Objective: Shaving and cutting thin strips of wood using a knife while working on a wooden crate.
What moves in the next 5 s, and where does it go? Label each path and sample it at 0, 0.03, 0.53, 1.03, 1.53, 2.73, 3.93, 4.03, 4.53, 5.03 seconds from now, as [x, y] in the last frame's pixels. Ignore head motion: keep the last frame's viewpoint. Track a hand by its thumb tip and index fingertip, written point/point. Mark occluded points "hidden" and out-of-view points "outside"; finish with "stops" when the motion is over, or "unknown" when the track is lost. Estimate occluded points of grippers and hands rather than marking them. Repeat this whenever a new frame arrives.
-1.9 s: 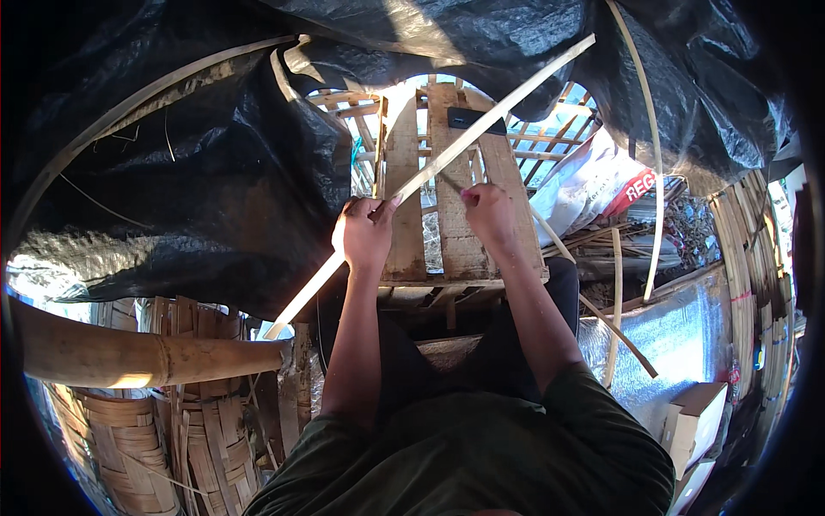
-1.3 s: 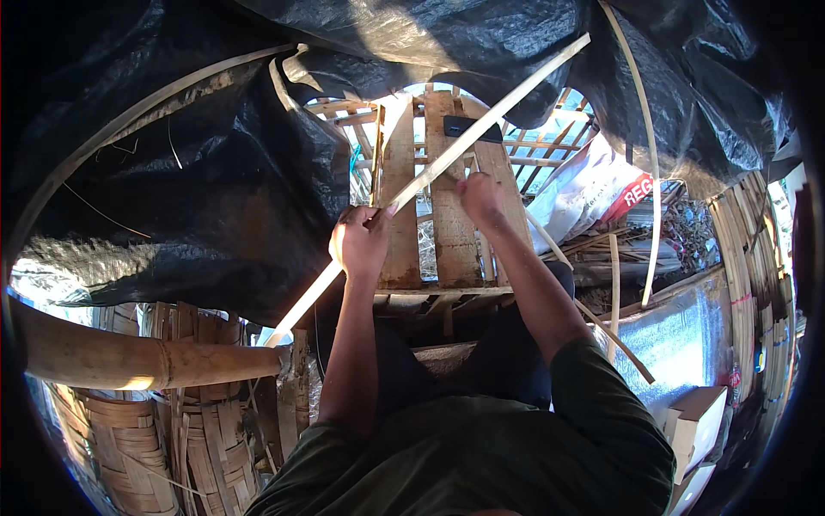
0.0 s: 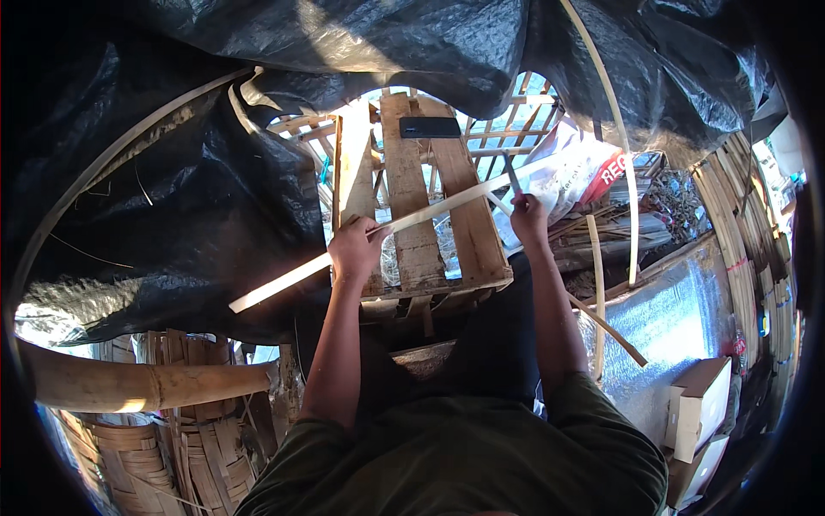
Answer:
knife with pink handle: [514, 184] [511, 181] [503, 178] [522, 172] [489, 181] [480, 188] [499, 184] [499, 184] [521, 157] [506, 179]
left hand: [389, 228]/[377, 231] [388, 228]/[378, 229] [394, 236]/[379, 233] [393, 235]/[378, 235] [394, 236]/[375, 236] [394, 236]/[379, 234] [396, 233]/[384, 232] [395, 232]/[385, 229] [398, 228]/[394, 227] [398, 226]/[394, 225]
right hand: [521, 194]/[519, 200] [518, 190]/[515, 199] [509, 181]/[510, 194] [507, 184]/[505, 199] [503, 178]/[504, 191] [495, 174]/[504, 188] [500, 184]/[512, 198] [500, 185]/[511, 199] [518, 168]/[523, 178] [511, 180]/[512, 191]

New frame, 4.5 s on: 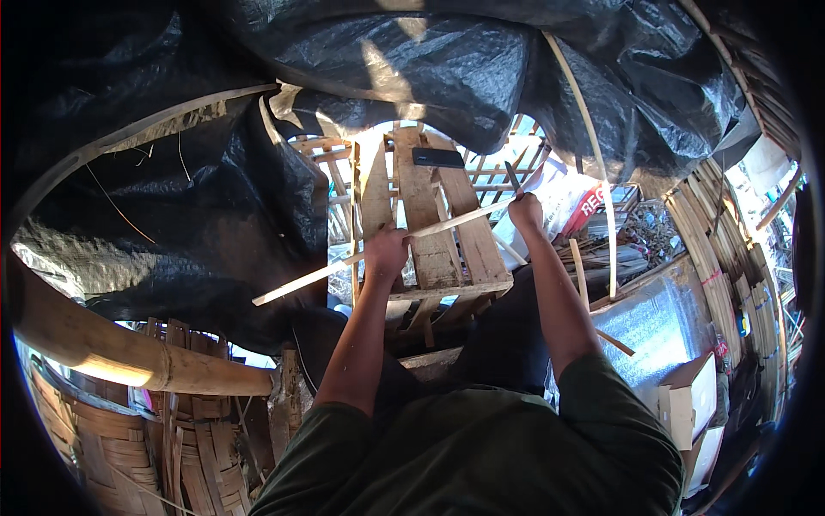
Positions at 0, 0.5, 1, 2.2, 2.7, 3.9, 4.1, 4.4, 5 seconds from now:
knife with pink handle: [516, 184] [503, 203] [486, 213] [459, 234] [493, 211] [496, 209] [473, 220] [473, 221] [492, 220]
right hand: [514, 193]/[517, 203] [508, 203]/[508, 214] [493, 213]/[498, 228] [480, 240]/[485, 243] [502, 215]/[503, 224] [488, 219]/[494, 230] stops

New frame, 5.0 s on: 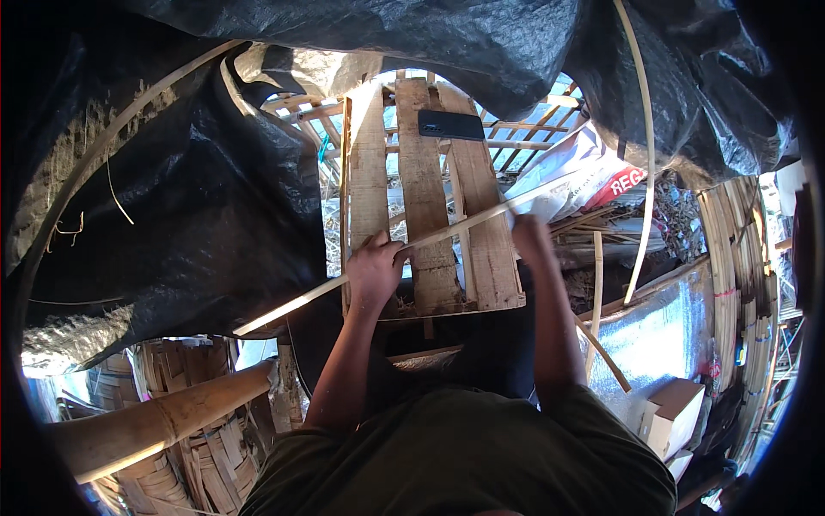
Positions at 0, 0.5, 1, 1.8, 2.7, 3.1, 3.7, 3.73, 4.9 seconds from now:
long thin bamboo strip: [425, 240] [417, 243] [419, 242] [424, 241] [421, 244] [420, 241] [430, 234] [431, 234] [442, 251]
knife with pink handle: [512, 210] [507, 215] [474, 222] [493, 228] [470, 232] [451, 314] [545, 270] [555, 265] [544, 216]
left hand: [410, 250]/[402, 249] [411, 250]/[404, 248] [409, 251]/[402, 251] [405, 252]/[398, 251] [408, 252]/[400, 248] [406, 249]/[394, 250] [401, 249]/[388, 250] [400, 250]/[388, 250] [377, 273]/[369, 261]
right hand: [503, 215]/[510, 227] [498, 226]/[503, 235] [485, 234]/[490, 241] [492, 244]/[488, 243] [479, 248]/[482, 256] [469, 320]/[466, 312] [544, 288]/[548, 291] [552, 281]/[556, 284] [541, 229]/[550, 223]

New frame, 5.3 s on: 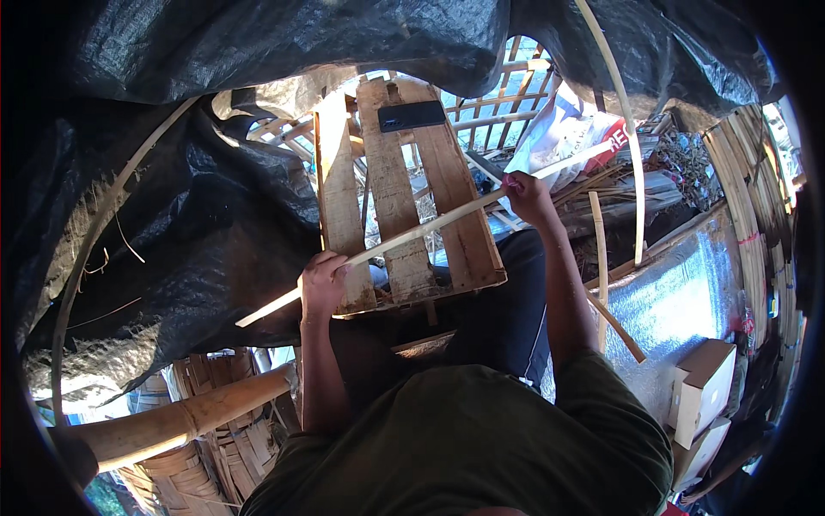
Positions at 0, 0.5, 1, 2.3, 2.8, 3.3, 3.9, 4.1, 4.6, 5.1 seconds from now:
long thin bamboo strip: [419, 231] [418, 229] [421, 227] [408, 207] [404, 213] stops
knife with pink handle: [500, 177] [504, 165] [496, 184] [504, 144] [467, 170] [469, 178] [455, 183] [493, 152] [451, 186] [476, 158]
left hand: [348, 267]/[344, 260] [345, 266]/[346, 258] [351, 267]/[343, 261] [378, 233]/[372, 228] stops
right hand: [507, 183]/[509, 176] [501, 175]/[502, 181] [500, 199]/[496, 205] [507, 149]/[512, 164] [475, 168]/[488, 173] [471, 172]/[483, 192] [458, 173]/[474, 184] [473, 175]/[487, 186] [454, 186]/[462, 198] [475, 168]/[479, 177]

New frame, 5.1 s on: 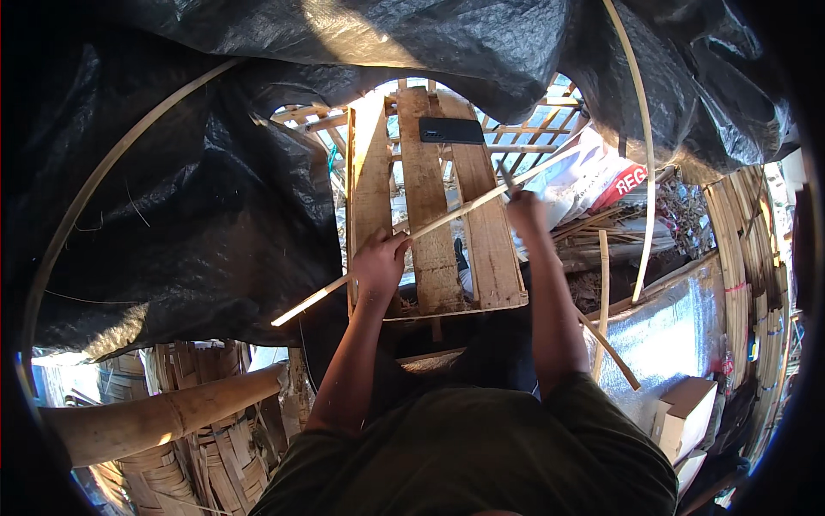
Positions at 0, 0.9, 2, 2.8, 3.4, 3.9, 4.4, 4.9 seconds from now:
long thin bamboo strip: [434, 226] [436, 246] [428, 259] [427, 259] [445, 253] [432, 253] stops
knife with pink handle: [509, 183] [527, 211] [509, 226] [505, 226] [503, 224] [508, 226] [579, 206] [541, 217]
left hand: [409, 243]/[403, 238] [356, 267]/[351, 260] [415, 257]/[403, 259] [423, 243]/[421, 219] [444, 261]/[436, 248] [447, 256]/[438, 248] stops
right hand: [508, 193]/[508, 202] [523, 228]/[537, 221] [511, 244]/[522, 243] [511, 242]/[518, 240] [511, 242]/[517, 239] [511, 239]/[518, 240] [580, 215]/[576, 224] [552, 225]/[548, 232]

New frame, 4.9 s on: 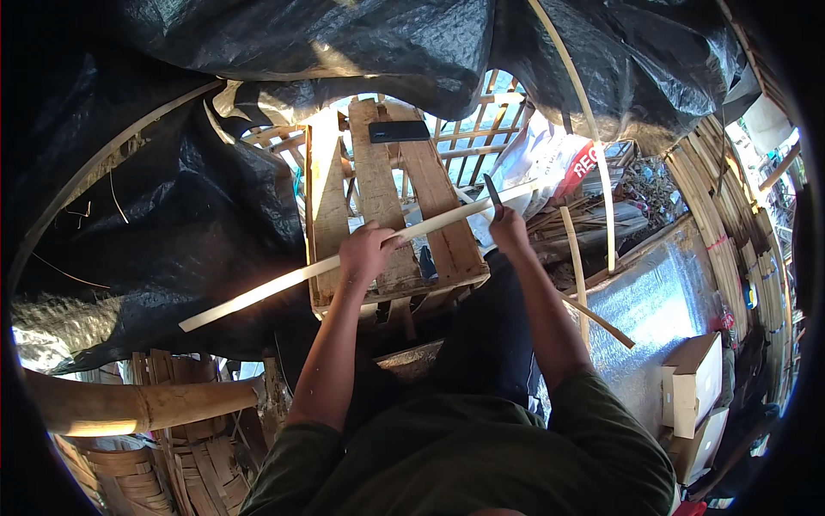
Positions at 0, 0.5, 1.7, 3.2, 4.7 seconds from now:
knife with pink handle: [495, 199] [525, 186] [530, 195] [516, 191] [484, 201]
right hand: [507, 204]/[505, 213] [518, 198]/[515, 205] [526, 199]/[524, 217] [511, 195]/[517, 207] [497, 210]/[495, 219]

